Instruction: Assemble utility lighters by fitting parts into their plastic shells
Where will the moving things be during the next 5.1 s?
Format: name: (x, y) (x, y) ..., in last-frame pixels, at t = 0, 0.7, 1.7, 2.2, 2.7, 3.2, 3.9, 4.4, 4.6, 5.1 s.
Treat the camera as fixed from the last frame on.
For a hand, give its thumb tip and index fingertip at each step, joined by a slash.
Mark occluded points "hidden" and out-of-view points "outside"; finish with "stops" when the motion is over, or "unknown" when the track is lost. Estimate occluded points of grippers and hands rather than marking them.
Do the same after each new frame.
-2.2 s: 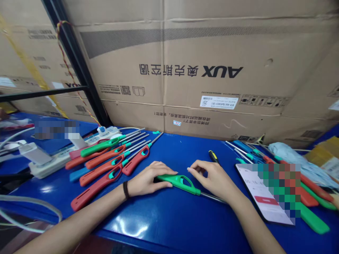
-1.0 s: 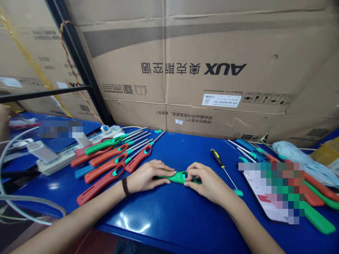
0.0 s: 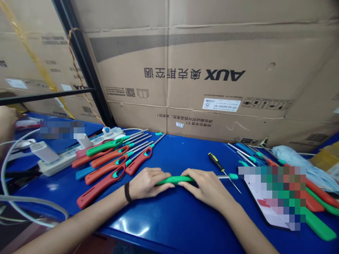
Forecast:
green utility lighter: (186, 180) (200, 180) (187, 170) stops
black and yellow screwdriver: (222, 170) (222, 170) (227, 163) (228, 152) (225, 153) (222, 154) (220, 155) (214, 156) (212, 157) (211, 158)
left hand: (173, 187)/(173, 179) (193, 171)/(184, 185) (170, 156)/(160, 168) (183, 141)/(181, 138) (182, 142)/(179, 140) (177, 140)/(174, 139) (180, 142)/(178, 139) (169, 163)/(166, 165) (164, 167)/(161, 169) (161, 169)/(158, 171)
right hand: (181, 182)/(180, 181) (200, 162)/(200, 177) (224, 162)/(227, 152) (224, 150)/(225, 137) (219, 150)/(220, 137) (217, 151)/(217, 138) (214, 153)/(212, 140) (209, 156)/(207, 142) (208, 157)/(205, 143) (207, 157)/(204, 144)

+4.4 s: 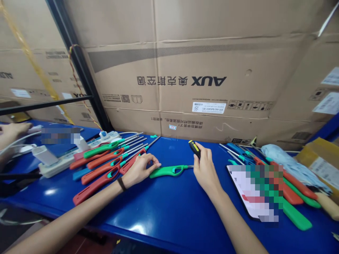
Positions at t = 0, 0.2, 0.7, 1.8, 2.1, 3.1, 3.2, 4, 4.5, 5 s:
green utility lighter: (177, 170) (177, 170) (177, 170) (178, 164) (192, 164) (193, 164) (194, 165) (186, 167) stops
black and yellow screwdriver: (200, 155) (199, 156) (199, 158) (200, 157) (200, 157) (199, 165) (199, 166) (193, 169) stops
left hand: (161, 164)/(158, 166) (156, 167)/(153, 170) (153, 169)/(150, 171) (162, 180)/(162, 176) (174, 174)/(176, 168) (167, 164)/(170, 164) (168, 164)/(170, 166) (169, 167)/(167, 169) (168, 169)/(167, 171) (167, 173)/(169, 166)
right hand: (197, 155)/(195, 143) (195, 156)/(194, 144) (195, 157)/(193, 145) (193, 153)/(194, 144) (193, 153)/(193, 144) (185, 166)/(186, 157) (185, 168)/(186, 159) (177, 172)/(178, 164) (178, 171)/(179, 164) (179, 168)/(180, 162)

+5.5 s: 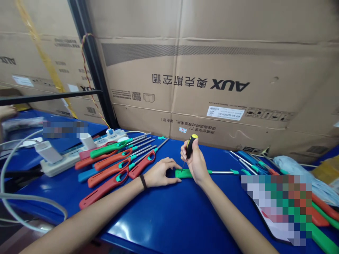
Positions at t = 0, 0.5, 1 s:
right hand: (197, 138)/(185, 147) (192, 141)/(181, 150) (191, 143)/(182, 150)

